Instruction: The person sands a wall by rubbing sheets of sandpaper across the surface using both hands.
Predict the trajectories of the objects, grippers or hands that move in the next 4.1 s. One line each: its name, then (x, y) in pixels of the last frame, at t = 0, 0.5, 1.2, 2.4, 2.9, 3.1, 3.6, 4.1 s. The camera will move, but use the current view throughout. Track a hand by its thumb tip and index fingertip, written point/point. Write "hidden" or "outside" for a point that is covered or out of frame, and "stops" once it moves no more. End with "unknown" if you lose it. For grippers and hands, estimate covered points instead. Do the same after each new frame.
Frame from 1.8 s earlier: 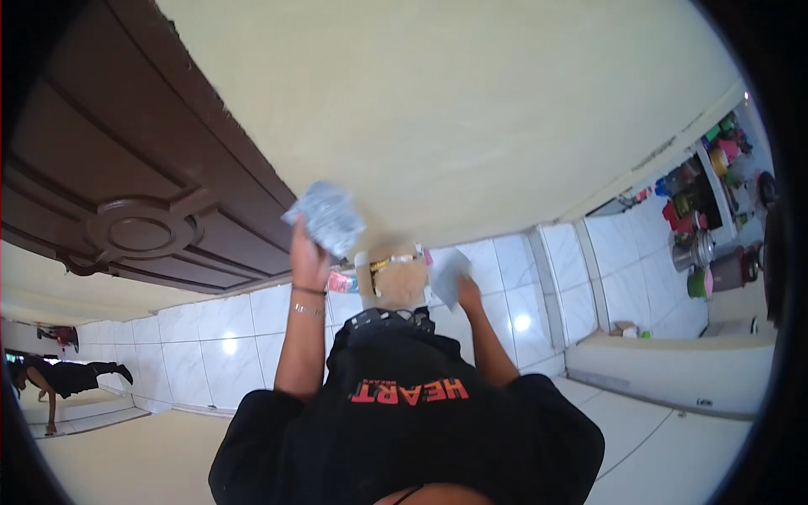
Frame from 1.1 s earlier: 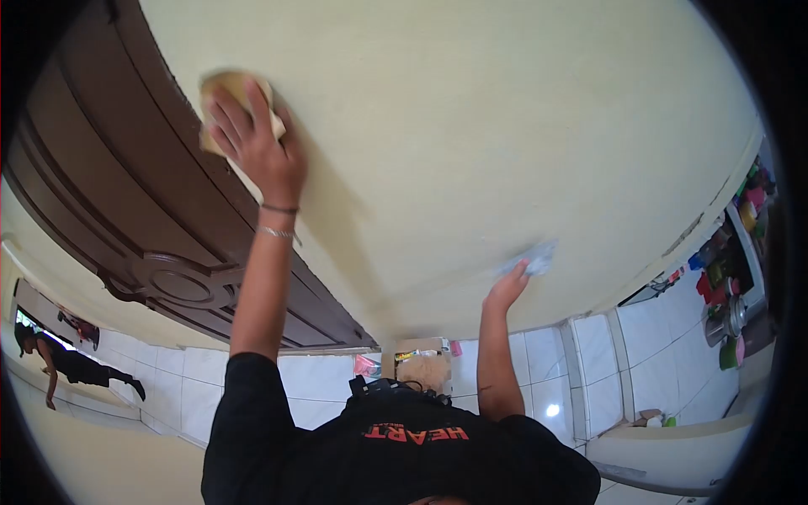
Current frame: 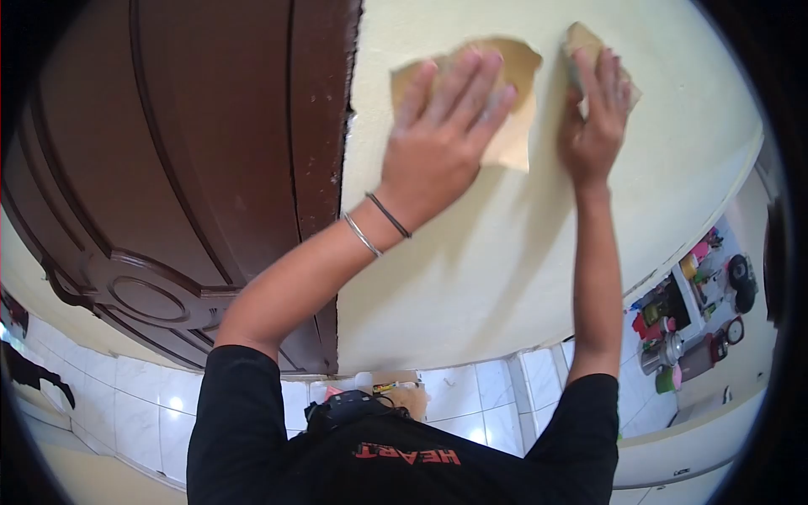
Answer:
large tan-backed gray sandpaper sheet: (467, 98) outside (546, 65) (454, 73) (453, 224) (450, 258) (470, 249) (449, 217)
smaller worn gray and tan sandpaper sheet: (598, 71) (564, 178) (597, 204) (621, 101) (514, 233) (484, 263) (574, 235) (520, 243)
left hand: (474, 119)/(504, 81) outside (527, 89)/(578, 64) (452, 93)/(470, 38) unknown
right hand: (585, 81)/(597, 47) (568, 187)/(563, 167) (591, 211)/(611, 187) (591, 109)/(606, 86) unknown

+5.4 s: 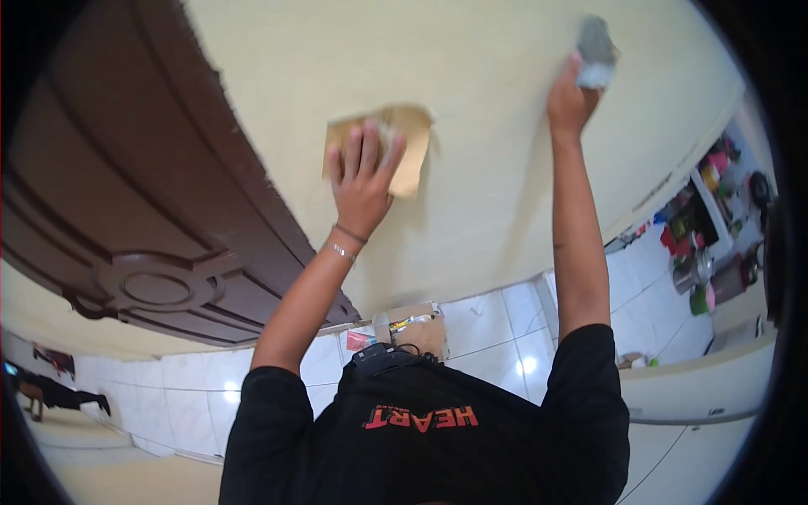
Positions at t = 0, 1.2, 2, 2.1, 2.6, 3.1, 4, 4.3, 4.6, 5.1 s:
large tan-backed gray sandpaper sheet: (379, 148) (376, 178) (350, 265) (346, 259) (343, 261) (346, 157) (342, 153) (350, 143) (359, 171) (337, 74)
smaller worn gray and tan sandpaper sheet: (596, 53) (591, 154) (490, 143) (476, 108) (502, 183) (528, 169) (479, 141) (481, 91) (498, 42) (572, 53)
left hand: (381, 160)/(390, 130) (395, 198)/(399, 160) (348, 288)/(351, 267) (343, 282)/(347, 264) (345, 277)/(344, 261) (370, 183)/(367, 144) (360, 169)/(360, 135) (361, 168)/(368, 130) (367, 201)/(376, 160) (365, 103)/(367, 58)
right hand: (563, 62)/(584, 51) (574, 151)/(590, 136) (460, 149)/(496, 133) (443, 121)/(484, 101) (483, 184)/(510, 167) (501, 173)/(521, 147) (449, 143)/(469, 112) (447, 97)/(482, 70) (466, 52)/(499, 22) (541, 63)/(577, 44)

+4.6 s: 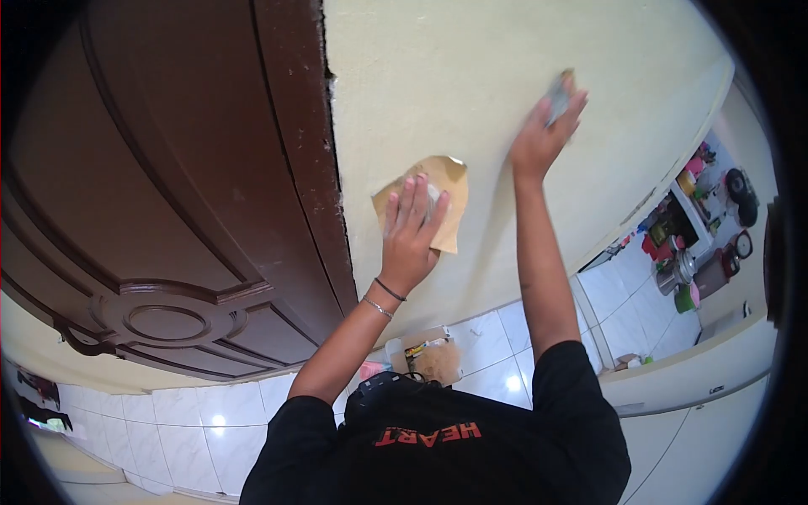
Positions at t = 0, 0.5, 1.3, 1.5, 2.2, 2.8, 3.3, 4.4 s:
large tan-backed gray sandpaper sheet: (424, 202) (431, 108) (533, 16) (533, 101) (466, 178) (428, 221) (416, 273) (404, 290)
smaller worn gray and tan sandpaper sheet: (559, 98) (601, 105) (623, 102) (626, 86) (597, 16) (567, 75) (495, 255) (454, 280)
left hand: (428, 231)/(444, 193) (448, 139)/(461, 98) (517, 38)/(565, 18) (510, 101)/(545, 88) (439, 197)/(468, 165) (430, 235)/(427, 209) (422, 278)/(413, 257) (400, 305)/(404, 276)
right hand: (533, 103)/(561, 81) (577, 113)/(605, 98) (603, 101)/(630, 92) (601, 79)/(631, 71) (573, 4)/outside (556, 53)/(566, 20) (489, 263)/(488, 244) (444, 282)/(447, 281)

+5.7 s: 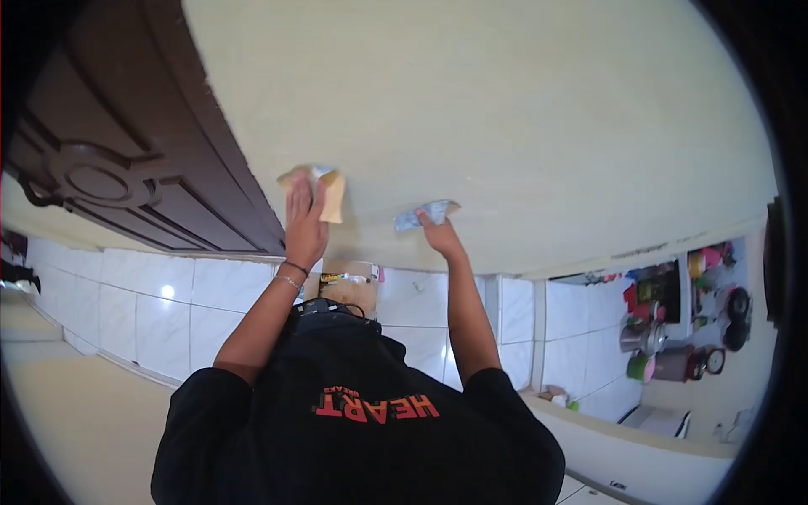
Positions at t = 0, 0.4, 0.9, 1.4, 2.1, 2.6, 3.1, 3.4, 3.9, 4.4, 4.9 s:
large tan-backed gray sandpaper sheet: (313, 192) (271, 130) (311, 178) (286, 166) (341, 170) (352, 95) (323, 111) (312, 159) (298, 90) (288, 61) outside
smaller worn gray and tan sandpaper sheet: (425, 216) (495, 188) (420, 217) (366, 190) (408, 214) (494, 173) (471, 176) (393, 199) (409, 131) (503, 181) (561, 190)
left hand: (314, 216)/(317, 178) (302, 160)/(277, 120) (316, 200)/(321, 166) (290, 197)/(302, 153) (349, 197)/(357, 158) (369, 144)/(379, 95) (331, 143)/(327, 91) (329, 184)/(331, 145) (327, 127)/(319, 77) (324, 101)/(299, 46) outside
right hand: (422, 207)/(423, 205) (493, 183)/(487, 181) (405, 217)/(413, 214) (351, 193)/(355, 191) (399, 212)/(405, 212) (489, 169)/(485, 168) (467, 170)/(464, 169) (386, 198)/(388, 197) (376, 127)/(386, 126) (504, 172)/(499, 187) (542, 178)/(557, 170)

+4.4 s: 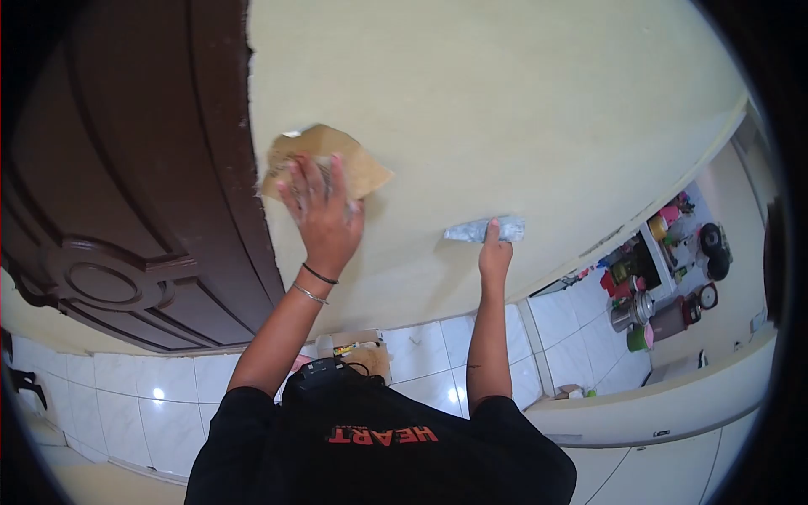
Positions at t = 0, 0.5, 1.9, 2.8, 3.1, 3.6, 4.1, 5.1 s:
large tan-backed gray sandpaper sheet: (323, 167) (378, 79) (325, 140) (355, 207) (414, 124) (460, 148) (384, 183) (361, 179)
smaller worn gray and tan sandpaper sheet: (485, 230) (530, 224) (568, 52) (480, 197) (560, 168) (552, 165) (525, 169) (539, 201)
left hand: (355, 199)/(337, 155) (413, 113)/(435, 62) (333, 179)/(353, 134) (365, 226)/(377, 190) (430, 153)/(454, 110) (455, 169)/(495, 137) (388, 208)/(414, 174) (380, 210)/(391, 170)
right hand: (485, 223)/(482, 235) (516, 220)/(524, 209) (523, 43)/(557, 22) (465, 197)/(477, 173) (537, 172)/(559, 155) (529, 167)/(551, 145) (489, 174)/(519, 152) (508, 199)/(534, 184)

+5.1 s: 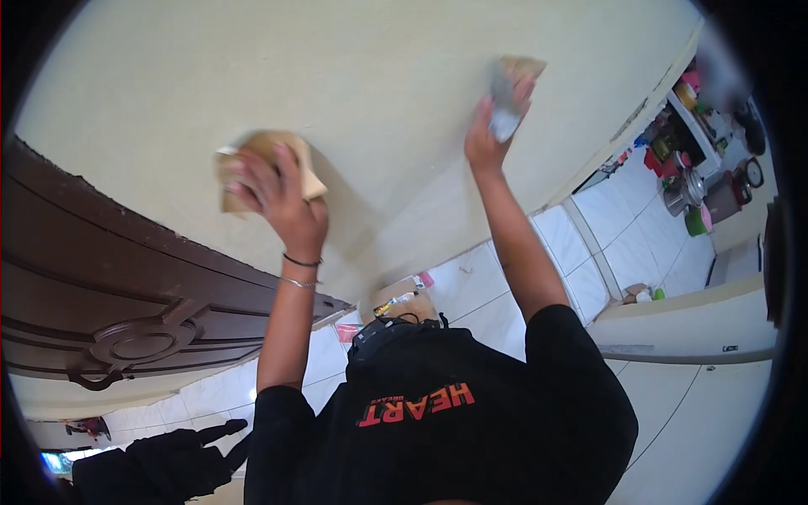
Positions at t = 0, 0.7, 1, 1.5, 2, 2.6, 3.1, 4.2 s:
large tan-backed gray sandpaper sheet: (266, 172) (278, 135) (267, 127) (323, 250) (307, 258) (245, 283) (299, 200) (218, 156)
smaller worn gray and tan sandpaper sheet: (513, 95) (529, 111) (485, 158) (406, 198) (374, 194) (391, 161) (497, 60) (407, 129)
left hand: (310, 187)/(290, 146) (322, 148)/(299, 98) (303, 147)/(297, 91) (337, 267)/(335, 232) (323, 274)/(319, 240) (276, 297)/(248, 276) (314, 208)/(295, 172) (255, 154)/(227, 122)
right hand: (470, 107)/(496, 76) (502, 118)/(533, 101) (461, 162)/(484, 138) (397, 206)/(411, 179) (371, 205)/(387, 177) (387, 177)/(397, 146) (462, 89)/(487, 62) (389, 136)/(403, 95)

